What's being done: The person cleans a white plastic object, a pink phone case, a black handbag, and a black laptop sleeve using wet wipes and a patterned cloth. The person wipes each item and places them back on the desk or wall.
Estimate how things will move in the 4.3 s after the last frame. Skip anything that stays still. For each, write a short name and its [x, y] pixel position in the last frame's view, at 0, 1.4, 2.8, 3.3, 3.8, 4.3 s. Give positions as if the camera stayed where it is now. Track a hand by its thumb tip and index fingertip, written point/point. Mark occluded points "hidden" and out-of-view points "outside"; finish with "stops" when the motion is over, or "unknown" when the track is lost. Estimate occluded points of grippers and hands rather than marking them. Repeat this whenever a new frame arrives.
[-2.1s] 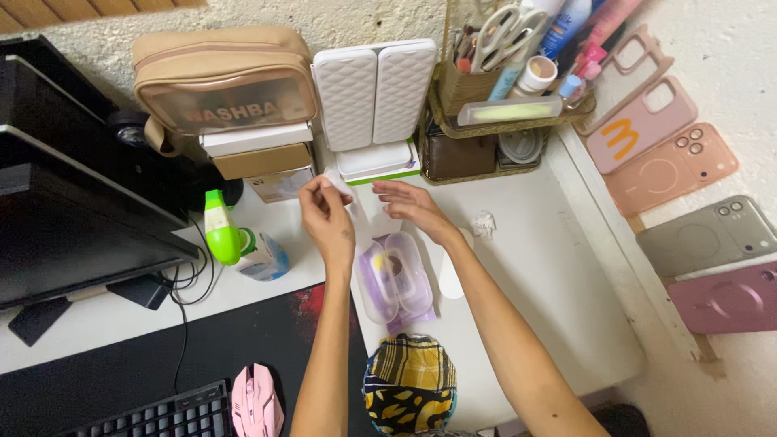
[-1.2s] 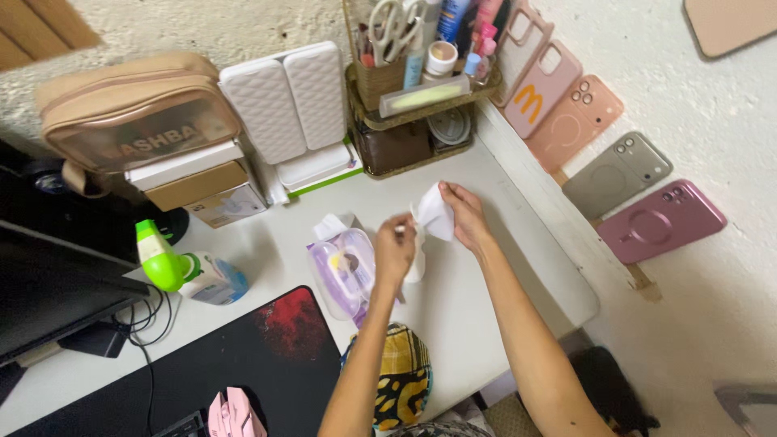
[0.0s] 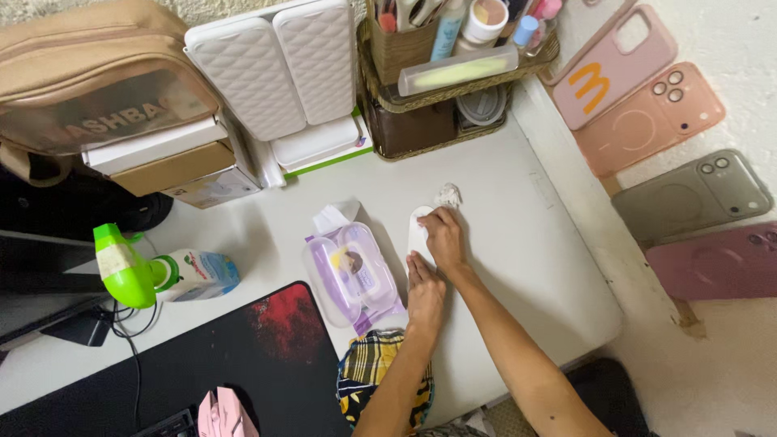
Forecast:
white wet wipe: [424, 222] [409, 225] [435, 223] [430, 206] [421, 261] [415, 250]
left hand: [425, 284]/[418, 259] [433, 285]/[422, 264] [434, 291]/[433, 284] [429, 293]/[427, 278] [436, 295]/[419, 274] [438, 303]/[425, 280]
right hand: [430, 224]/[421, 220] [416, 224]/[409, 220] [438, 220]/[430, 215] [440, 209]/[432, 204] [424, 254]/[418, 248] [418, 245]/[417, 243]

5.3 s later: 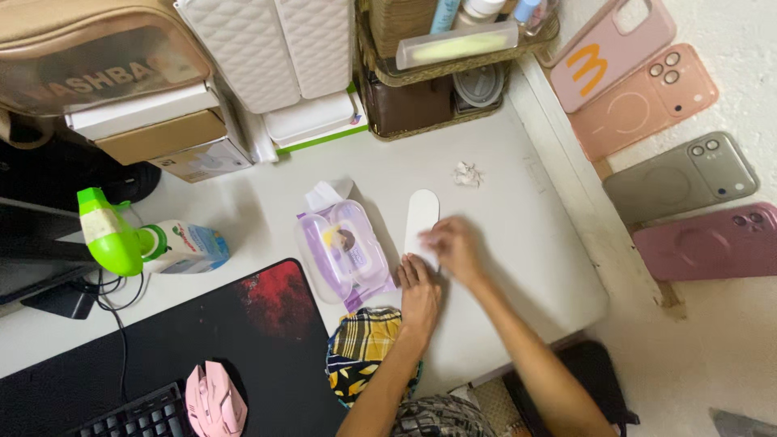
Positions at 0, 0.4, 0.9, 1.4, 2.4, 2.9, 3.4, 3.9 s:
white wet wipe: [426, 244] [414, 248] [410, 207] [441, 205] [410, 210] [443, 208] [426, 243] [433, 190]
right hand: [429, 246]/[426, 239] [426, 247]/[415, 240] [417, 207]/[408, 200] [439, 204]/[432, 187] [407, 208]/[404, 204] [442, 207]/[440, 197] [427, 239]/[422, 234] [434, 190]/[428, 185]

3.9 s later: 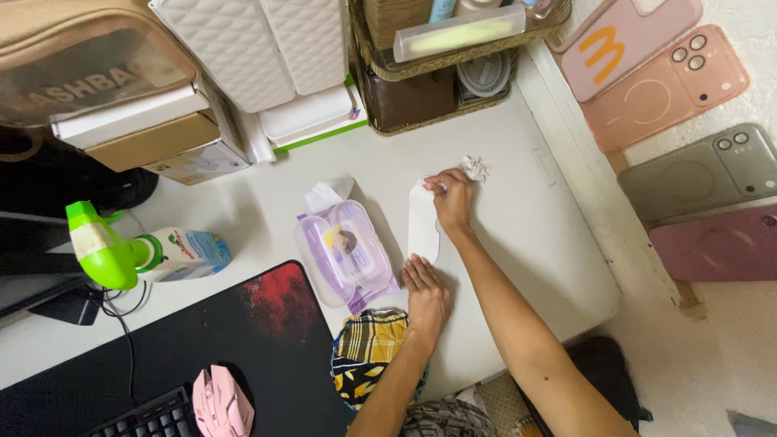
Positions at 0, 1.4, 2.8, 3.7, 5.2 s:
white wet wipe: [432, 186] [425, 171] [465, 176] [426, 239] [406, 206]
flat white oval plastic insert: [422, 223] [422, 223] [422, 217] [415, 222] [400, 204]
left hand: [433, 287]/[421, 259] [431, 285]/[420, 258] [417, 262]/[419, 249] [434, 282]/[424, 257] [424, 248]/[414, 223]
right hand: [434, 185]/[428, 181] [422, 172]/[423, 168] [469, 180]/[473, 174] [427, 241]/[422, 230] [404, 203]/[397, 197]

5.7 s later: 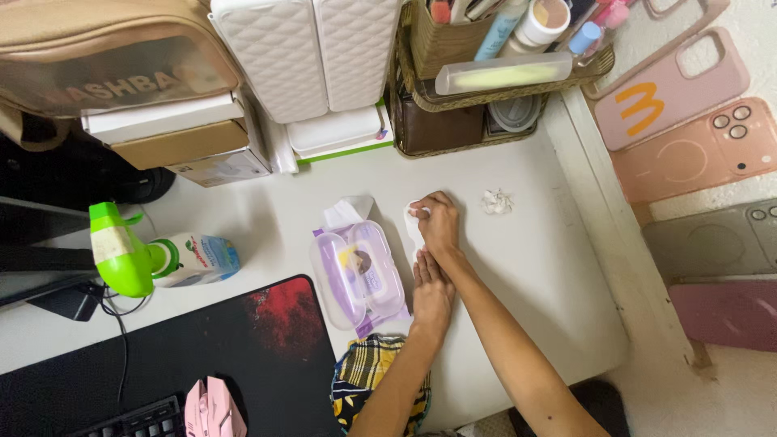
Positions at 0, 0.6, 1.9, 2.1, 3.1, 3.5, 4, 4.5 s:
white wet wipe: [416, 214] [409, 225] [469, 210] [478, 214] [463, 213] [428, 205] [447, 204] [426, 213]
flat white oval plastic insert: [416, 237] [417, 237] [427, 233] [433, 240] [428, 213] [413, 210] [419, 210] [420, 218]
left hand: [440, 284]/[434, 255] [439, 283]/[430, 257] [424, 228]/[395, 216] [425, 224]/[415, 224] [410, 210]/[413, 204] [411, 205]/[410, 199] [402, 202]/[407, 198] [416, 206]/[415, 203]
right hand: [421, 214]/[413, 205] [410, 226]/[410, 218] [472, 216]/[473, 193] [480, 215]/[477, 200] [461, 215]/[461, 206] [431, 218]/[430, 195] [448, 215]/[454, 197] [430, 221]/[431, 202]

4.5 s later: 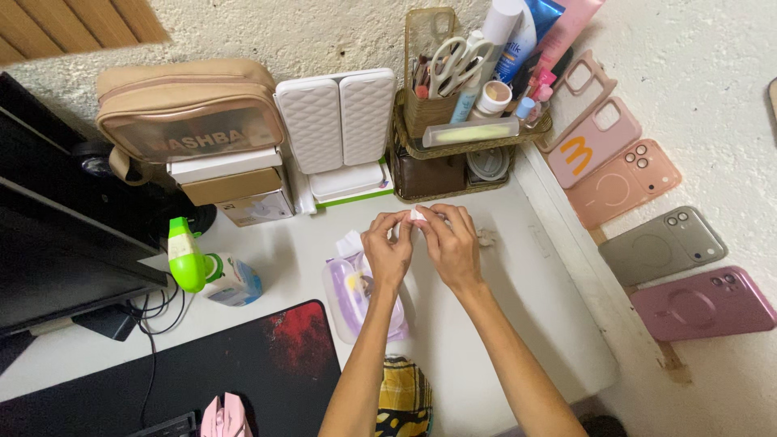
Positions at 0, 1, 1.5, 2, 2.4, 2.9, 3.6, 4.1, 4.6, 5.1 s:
white wet wipe: [418, 216] [428, 210] [407, 222] [444, 213] [405, 219] [422, 216] [410, 215] [426, 221] [392, 226] [391, 251]
flat white oval plastic insert: [414, 226] [410, 227] [410, 238] [414, 238] [411, 244] [410, 251] [404, 252] [405, 256] [397, 267] [390, 269]
left hand: [410, 215]/[410, 215] [393, 221]/[399, 218] [396, 224]/[399, 220] [398, 225]/[405, 224] [399, 226]/[403, 224] [403, 222]/[406, 221] [399, 220]/[400, 216] [387, 224]/[382, 218] [394, 233]/[391, 210] [380, 227]/[378, 211]
right hand: [421, 222]/[421, 207] [432, 212]/[432, 204] [417, 225]/[414, 219] [459, 206]/[450, 203] [411, 225]/[412, 215] [438, 208]/[431, 203] [407, 222]/[415, 216] [425, 222]/[428, 202] [412, 230]/[394, 218] [410, 255]/[393, 246]

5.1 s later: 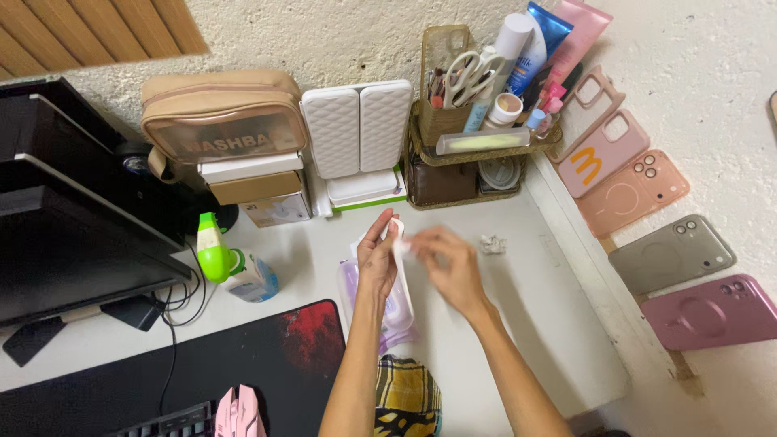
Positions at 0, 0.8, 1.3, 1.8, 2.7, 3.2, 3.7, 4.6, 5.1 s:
white wet wipe: [404, 246] [447, 276] [417, 288] [443, 256] stops
flat white oval plastic insert: [402, 267] [341, 293] [388, 305] [407, 296] [387, 286] [387, 285] [390, 286] stops
left hand: [394, 227]/[391, 212] [306, 275]/[305, 258] [360, 275]/[373, 248] [388, 261]/[391, 245] [348, 292]/[329, 274] [395, 300]/[373, 267] [400, 312]/[372, 257] [388, 322]/[378, 253] [352, 301]/[333, 286]
right hand: [422, 250]/[406, 240] [450, 281]/[446, 268] [428, 285]/[413, 273] [478, 257]/[467, 239] [387, 282]/[394, 257] [395, 281]/[389, 258] [396, 299]/[384, 257] [403, 327]/[388, 260] [397, 296]/[414, 269]

